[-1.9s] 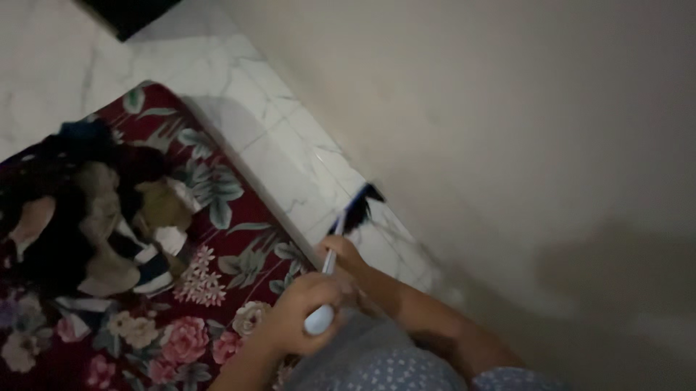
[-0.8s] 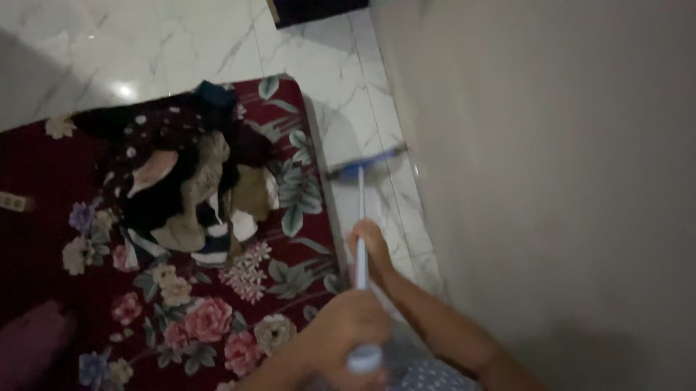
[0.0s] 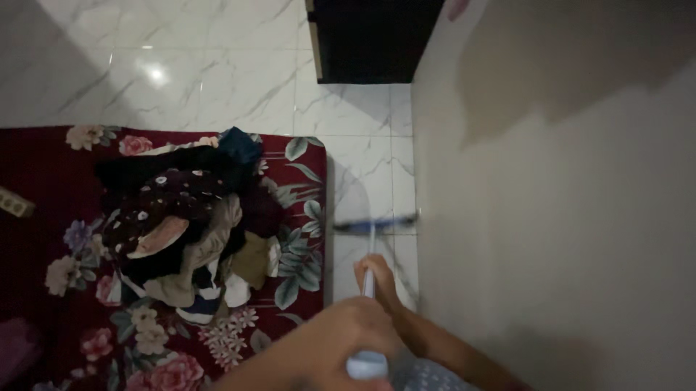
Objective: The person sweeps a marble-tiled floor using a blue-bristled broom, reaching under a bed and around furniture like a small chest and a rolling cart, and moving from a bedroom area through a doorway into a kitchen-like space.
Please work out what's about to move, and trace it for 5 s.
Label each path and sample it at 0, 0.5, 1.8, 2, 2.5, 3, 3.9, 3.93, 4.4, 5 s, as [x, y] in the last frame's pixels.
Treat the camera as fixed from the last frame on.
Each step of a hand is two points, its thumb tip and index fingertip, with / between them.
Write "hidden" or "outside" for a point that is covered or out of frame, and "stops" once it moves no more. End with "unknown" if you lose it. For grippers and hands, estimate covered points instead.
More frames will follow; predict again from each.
blue broom with pale handle: [370, 266] [361, 172] [300, 27] [283, 0] [263, 10] outside outside outside outside outside
left hand: [380, 380]/[379, 360] [389, 240]/[386, 229] outside outside outside outside outside outside outside outside
right hand: [359, 265]/[364, 272] [354, 186]/[359, 187] [302, 65]/[310, 74] [289, 52]/[299, 56] [267, 56]/[273, 56] [243, 49]/[251, 51] outside outside outside outside

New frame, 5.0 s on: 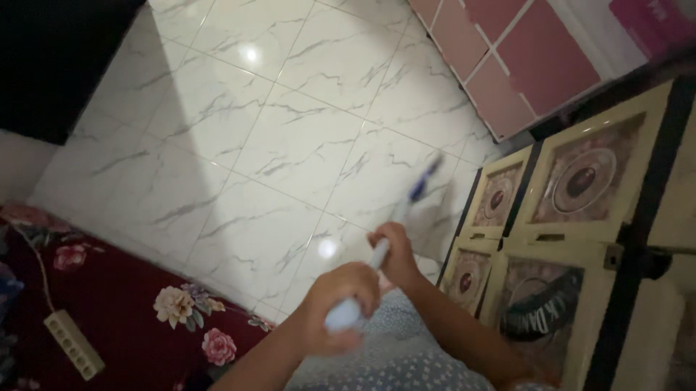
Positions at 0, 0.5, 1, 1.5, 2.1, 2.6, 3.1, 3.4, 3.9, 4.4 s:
blue broom with pale handle: [387, 239] [391, 134] [460, 127] [388, 6] outside outside outside outside outside outside
left hand: [373, 332]/[365, 312] [450, 189]/[440, 167] [473, 124]/[459, 113] outside outside outside outside outside outside outside
right hand: [371, 240]/[378, 236] [368, 149]/[375, 152] [435, 152]/[440, 150] [374, 60]/[384, 69] [368, 31]/[376, 38] [431, 2]/outside outside outside outside outside

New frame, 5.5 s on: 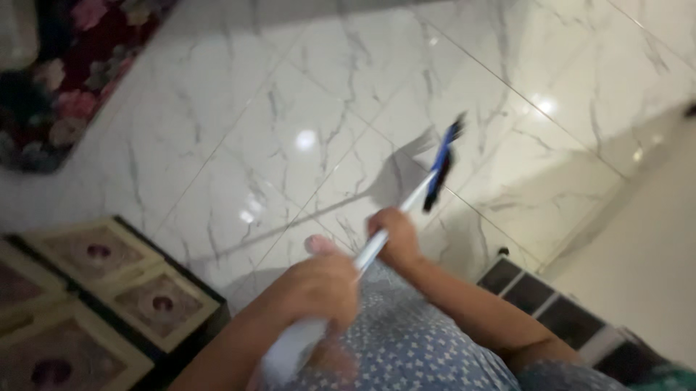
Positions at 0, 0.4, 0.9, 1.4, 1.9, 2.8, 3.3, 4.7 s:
blue broom with pale handle: [386, 230] [211, 286] [213, 253] [93, 237] [102, 153] [24, 70] outside outside
left hand: [360, 357]/[335, 334] [237, 362]/[226, 329] [127, 359]/[133, 347] [59, 269]/[60, 261] outside outside outside outside
right hand: [366, 235]/[374, 233] [231, 287]/[233, 284] [249, 254]/[259, 250] [131, 243]/[146, 238] [166, 169]/[172, 164] [101, 111]/[101, 104] outside outside

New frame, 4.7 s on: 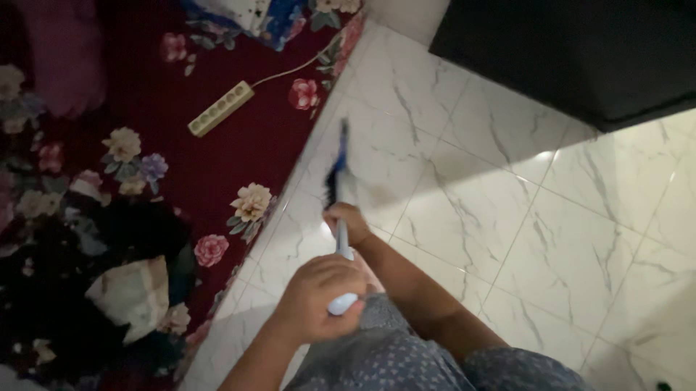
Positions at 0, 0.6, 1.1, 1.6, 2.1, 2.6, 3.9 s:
blue broom with pale handle: [341, 228] [387, 159] [421, 41] [531, 66] [521, 89] [600, 38] outside
left hand: [362, 309]/[359, 296] [392, 209]/[379, 194] [477, 58]/[470, 46] [574, 16]/[567, 14] [571, 57]/[573, 47] outside outside
right hand: [328, 220]/[336, 226] [362, 169]/[369, 164] [387, 57]/[395, 66] [479, 98]/[483, 104] [461, 119]/[469, 123] [513, 80]/[511, 83] outside

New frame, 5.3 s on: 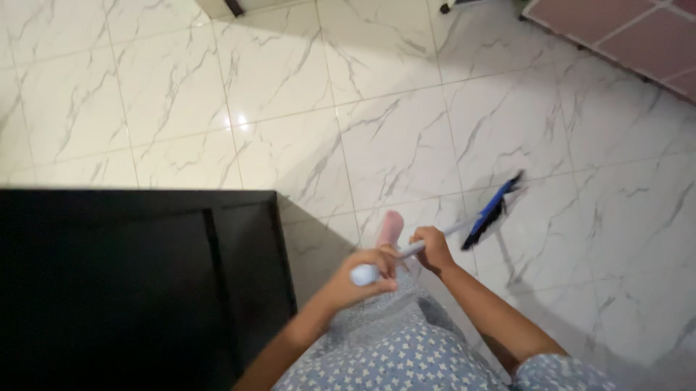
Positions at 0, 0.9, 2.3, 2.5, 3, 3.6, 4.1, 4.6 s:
blue broom with pale handle: [415, 247] outside outside outside outside outside outside outside
left hand: [395, 290]/[384, 280] [419, 97]/[399, 92] outside outside outside outside outside outside
right hand: [403, 238]/[412, 242] [405, 124]/[410, 124] outside outside outside outside outside outside

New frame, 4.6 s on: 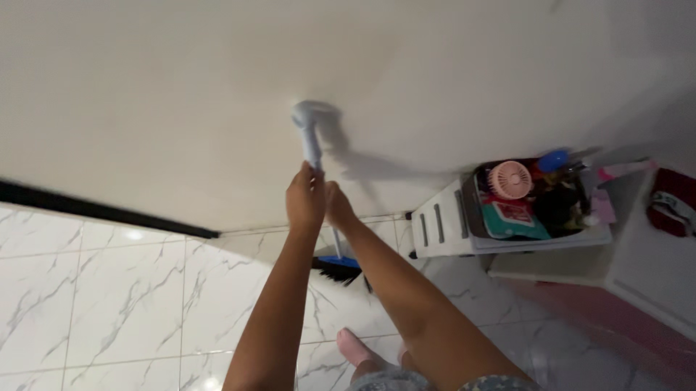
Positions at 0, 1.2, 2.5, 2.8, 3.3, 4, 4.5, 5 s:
blue broom with pale handle: [321, 185] [500, 173] [500, 173] [510, 171] [592, 235] outside outside outside
small rolling drawer cart topped with a toiletries basket: [500, 215] [487, 220] [471, 222] [475, 223] [479, 221] [517, 212] stops
left hand: [321, 172]/[314, 167] [460, 243]/[449, 233] [393, 255]/[384, 245] [392, 208]/[377, 203] [432, 277]/[428, 277] [539, 299]/[529, 293] outside outside
right hand: [311, 196]/[314, 197] [504, 246]/[532, 243] [474, 253]/[503, 254] [470, 256]/[499, 255] [471, 250]/[501, 258] [490, 313]/[498, 291] [542, 275]/[547, 266] [560, 245]/[564, 247]

